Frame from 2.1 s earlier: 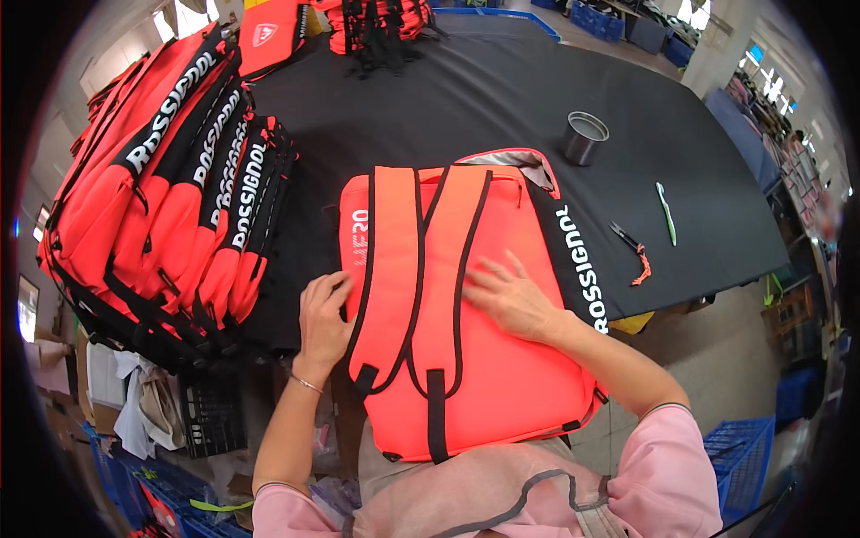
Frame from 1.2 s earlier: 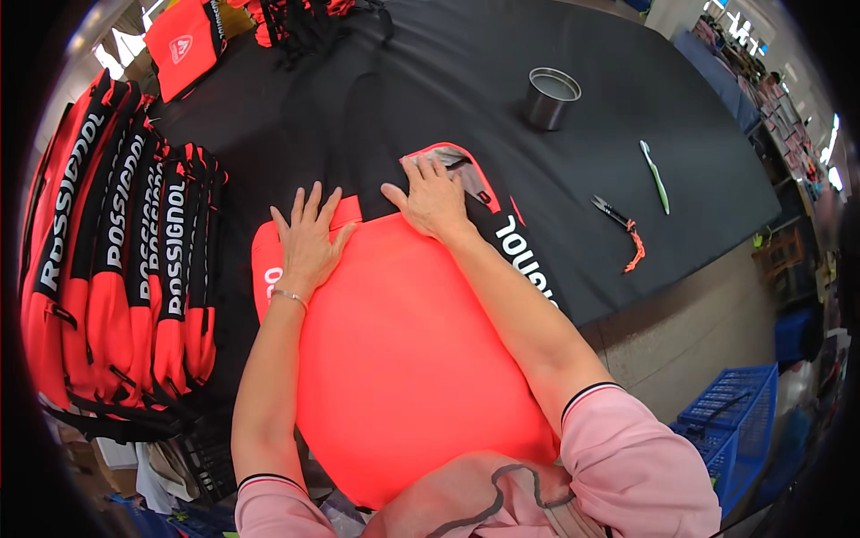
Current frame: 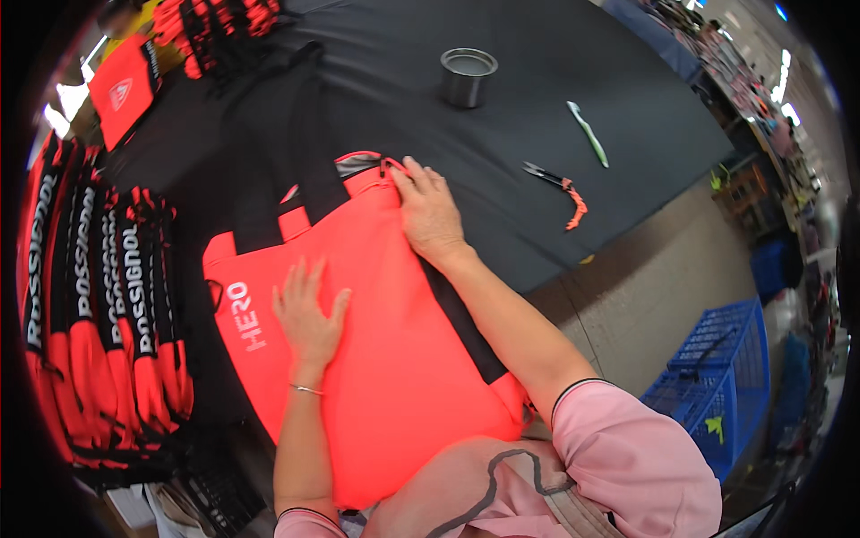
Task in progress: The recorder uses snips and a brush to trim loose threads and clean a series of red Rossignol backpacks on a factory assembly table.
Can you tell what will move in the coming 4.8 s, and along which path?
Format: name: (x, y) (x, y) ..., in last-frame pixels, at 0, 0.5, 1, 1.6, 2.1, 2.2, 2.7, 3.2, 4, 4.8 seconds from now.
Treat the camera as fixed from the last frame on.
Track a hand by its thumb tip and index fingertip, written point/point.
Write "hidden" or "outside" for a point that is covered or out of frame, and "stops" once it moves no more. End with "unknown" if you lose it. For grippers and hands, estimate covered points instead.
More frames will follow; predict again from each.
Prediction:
red Rossignol backpack: (374, 323) (369, 323) (359, 324) (362, 323) (362, 319) (358, 320) (359, 317) stops
black thread snips with orange cord: (546, 175) (548, 175) (460, 140) (401, 177) (394, 172) (378, 179) (359, 209) (368, 169) (362, 180) (329, 216)
left hand: (352, 292)/(320, 252) (424, 258)/(377, 219) (411, 251)/(381, 225) (367, 221)/(359, 217) (343, 224)/(338, 235) (341, 224)/(338, 235) (342, 221)/(340, 232) (404, 281)/(399, 273) (326, 236)/(315, 242) (311, 244)/(305, 247)
right hand: (406, 194)/(397, 173) (551, 184)/(552, 163) (467, 156)/(468, 142) (382, 212)/(402, 170) (382, 199)/(397, 169) (378, 193)/(387, 174) (365, 211)/(369, 201) (356, 187)/(364, 160) (362, 199)/(366, 168) (337, 223)/(340, 206)

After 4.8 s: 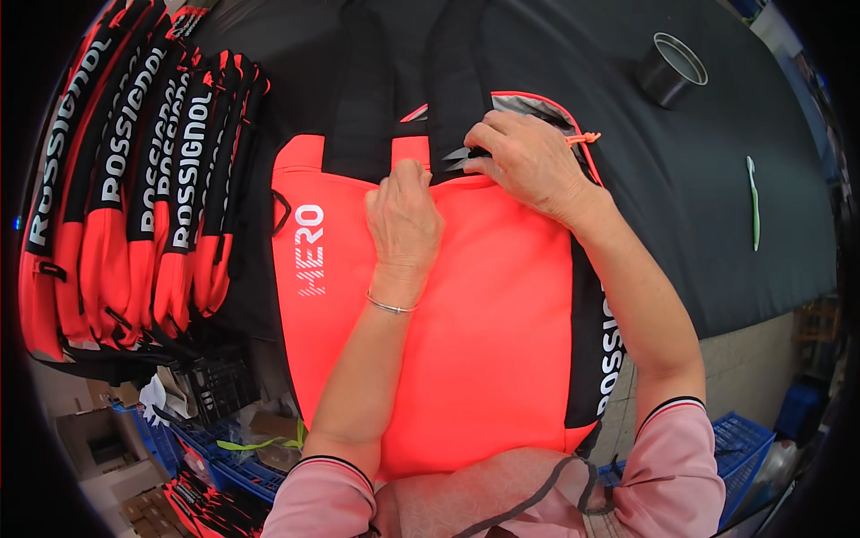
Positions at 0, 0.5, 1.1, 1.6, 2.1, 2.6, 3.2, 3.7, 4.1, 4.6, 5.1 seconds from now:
red Rossignol backpack: (446, 280) (445, 278) (469, 288) (432, 309) (432, 298) stops
black thread snips with orange cord: (468, 157) (449, 170) (484, 89) (462, 131) (443, 188) (445, 185) (401, 166) (400, 162) (413, 149) (394, 165) (398, 164)
left hand: (426, 175)/(418, 176) (427, 175)/(418, 178) (544, 296)/(527, 290) (388, 223)/(383, 210) (345, 196)/(325, 170) (372, 174)/(372, 162) (365, 170)/(360, 169) (362, 171)/(356, 171) (369, 173)/(371, 161) (366, 168)/(362, 164) (338, 176)/(345, 173)
right hand: (470, 165)/(482, 146) (454, 171)/(466, 158) (471, 100)/(481, 97) (447, 136)/(454, 132) (432, 196)/(441, 187) (429, 191)/(440, 181) (403, 171)/(416, 158) (402, 165)/(410, 153) (406, 159)/(425, 145) (398, 170)/(409, 158) (399, 169)/(412, 156)

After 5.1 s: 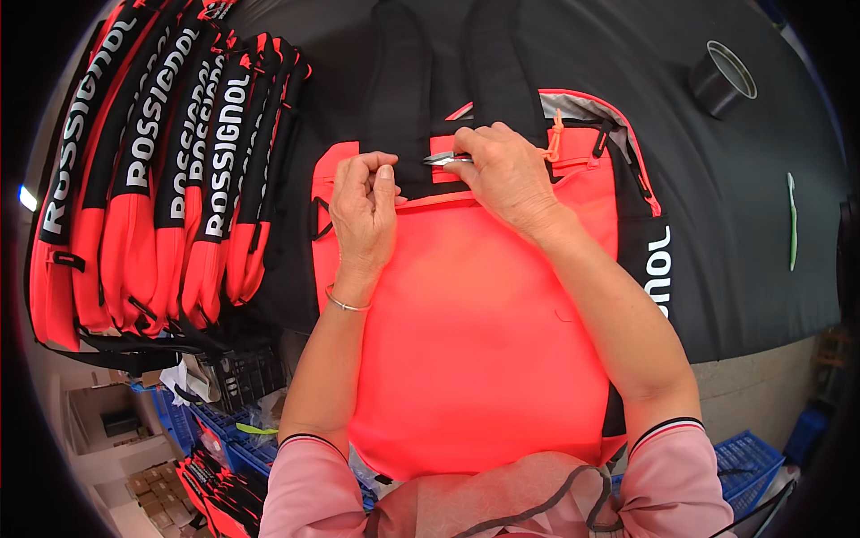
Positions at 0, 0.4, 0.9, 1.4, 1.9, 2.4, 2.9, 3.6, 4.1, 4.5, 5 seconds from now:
red Rossignol backpack: (481, 293) (482, 292) (484, 295) (476, 286) (487, 265) (479, 256) (485, 264) (481, 297) stops
black thread snips with orange cord: (451, 159) (446, 160) (445, 162) (452, 128) (467, 153) (448, 154) (452, 165) (527, 98) (510, 112) (465, 157) (436, 180)
left hand: (389, 167)/(395, 165) (392, 168)/(393, 161) (391, 171)/(393, 163) (424, 160)/(417, 145) (426, 152)/(416, 152) (396, 143)/(390, 142) (399, 150)/(398, 147) (441, 246)/(441, 241) (424, 190)/(421, 183) (405, 189)/(401, 185) (407, 186)/(403, 182)
right hand: (452, 164)/(466, 151) (448, 163)/(458, 152) (444, 163)/(462, 154) (450, 132)/(468, 128) (452, 157)/(470, 145) (446, 165)/(456, 150) (449, 171)/(462, 158) (494, 115)/(496, 123) (486, 128)/(489, 139) (454, 167)/(476, 148) (437, 185)/(457, 168)

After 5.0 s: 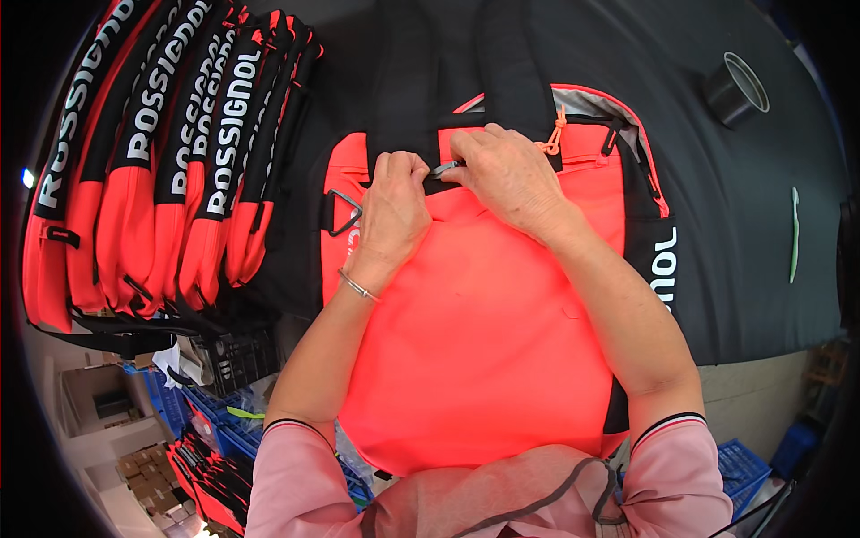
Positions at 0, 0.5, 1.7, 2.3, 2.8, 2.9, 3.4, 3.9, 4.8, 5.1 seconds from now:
red Rossignol backpack: (486, 285) (487, 282) (482, 286) (481, 285) (481, 286) (481, 287) (472, 285) (464, 288) (453, 289) (459, 284)
black thread snips with orange cord: (449, 168) (472, 124) (479, 161) (479, 164) (469, 162) (449, 153) (382, 182) (423, 155) (441, 101) (459, 112)
left hand: (418, 172)/(414, 168) (446, 250)/(444, 240) (352, 179)/(340, 173) (380, 187)/(374, 185) (363, 184)/(358, 183) (362, 183)/(357, 183) (361, 183)/(358, 182) (358, 189)/(353, 190) (336, 216)/(342, 233) (376, 181)/(360, 164)
right hand: (449, 173)/(471, 157) (457, 146)/(487, 134) (481, 165)/(490, 150) (487, 167)/(491, 152) (457, 169)/(474, 154) (436, 166)/(456, 152) (387, 186)/(402, 169) (419, 163)/(438, 151) (428, 109)/(445, 116) (431, 120)/(445, 121)

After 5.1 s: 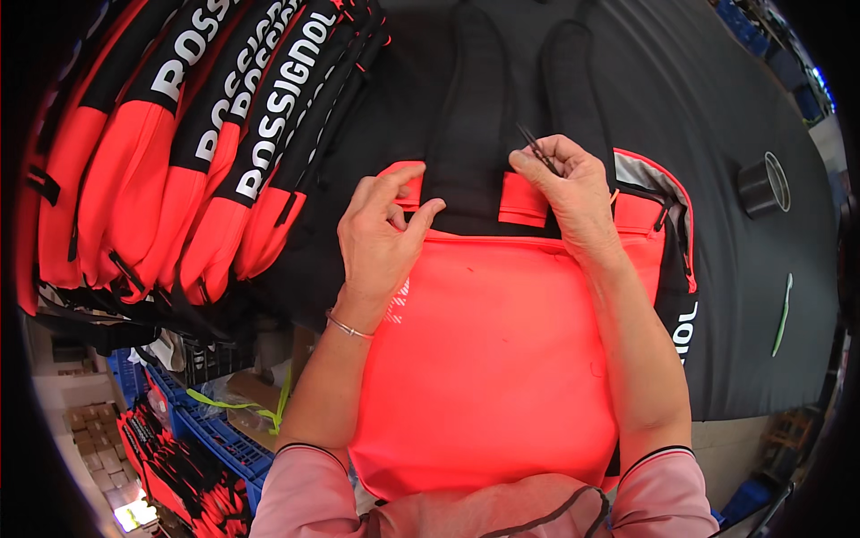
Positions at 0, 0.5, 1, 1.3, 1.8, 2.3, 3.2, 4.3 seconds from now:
red Rossignol backpack: (504, 325) (497, 324) (496, 324) (492, 327) (486, 342) (482, 339) (504, 326) (516, 334)
black thread snips with orange cord: (540, 153) (513, 159) (520, 146) (472, 191) (438, 205) (501, 163) (606, 157) (645, 116)
left hand: (431, 200)/(418, 177) (421, 165)/(413, 164) (424, 168)/(418, 169) (428, 179)/(427, 192) (434, 175)/(443, 184) (436, 173)/(436, 186) (520, 299)/(535, 232) (557, 444)/(592, 429)
right hand: (513, 154)/(521, 157) (492, 170)/(508, 163) (499, 149)/(516, 138) (473, 190)/(466, 161) (449, 193)/(446, 180) (488, 175)/(507, 146) (585, 158)/(609, 138) (624, 121)/(623, 133)

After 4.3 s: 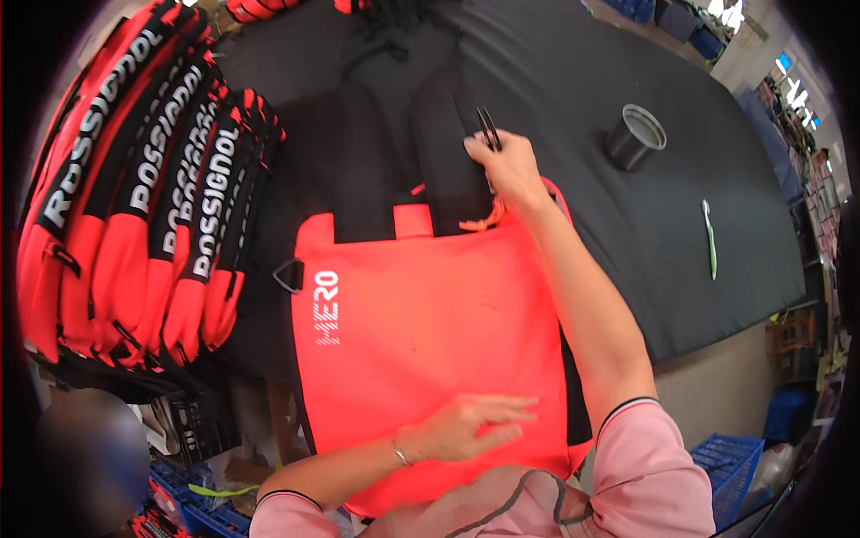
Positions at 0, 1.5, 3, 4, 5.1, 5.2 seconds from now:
red Rossignol backpack: (437, 343) (461, 386) (461, 400) (454, 406) (442, 395) (440, 392)
black thread snips with orange cord: (489, 132) (560, 384) (518, 455) (585, 409) (514, 446) (507, 479)
left hand: (499, 423)/(527, 402) (471, 395)/(470, 378) (438, 460)/(477, 459) (457, 473)/(452, 447) (454, 443)/(456, 434) (445, 432)/(446, 434)
right hand: (470, 144)/(476, 154) (546, 385)/(546, 367) (502, 464)/(503, 470) (549, 422)/(558, 393) (491, 466)/(513, 428) (482, 498)/(497, 455)

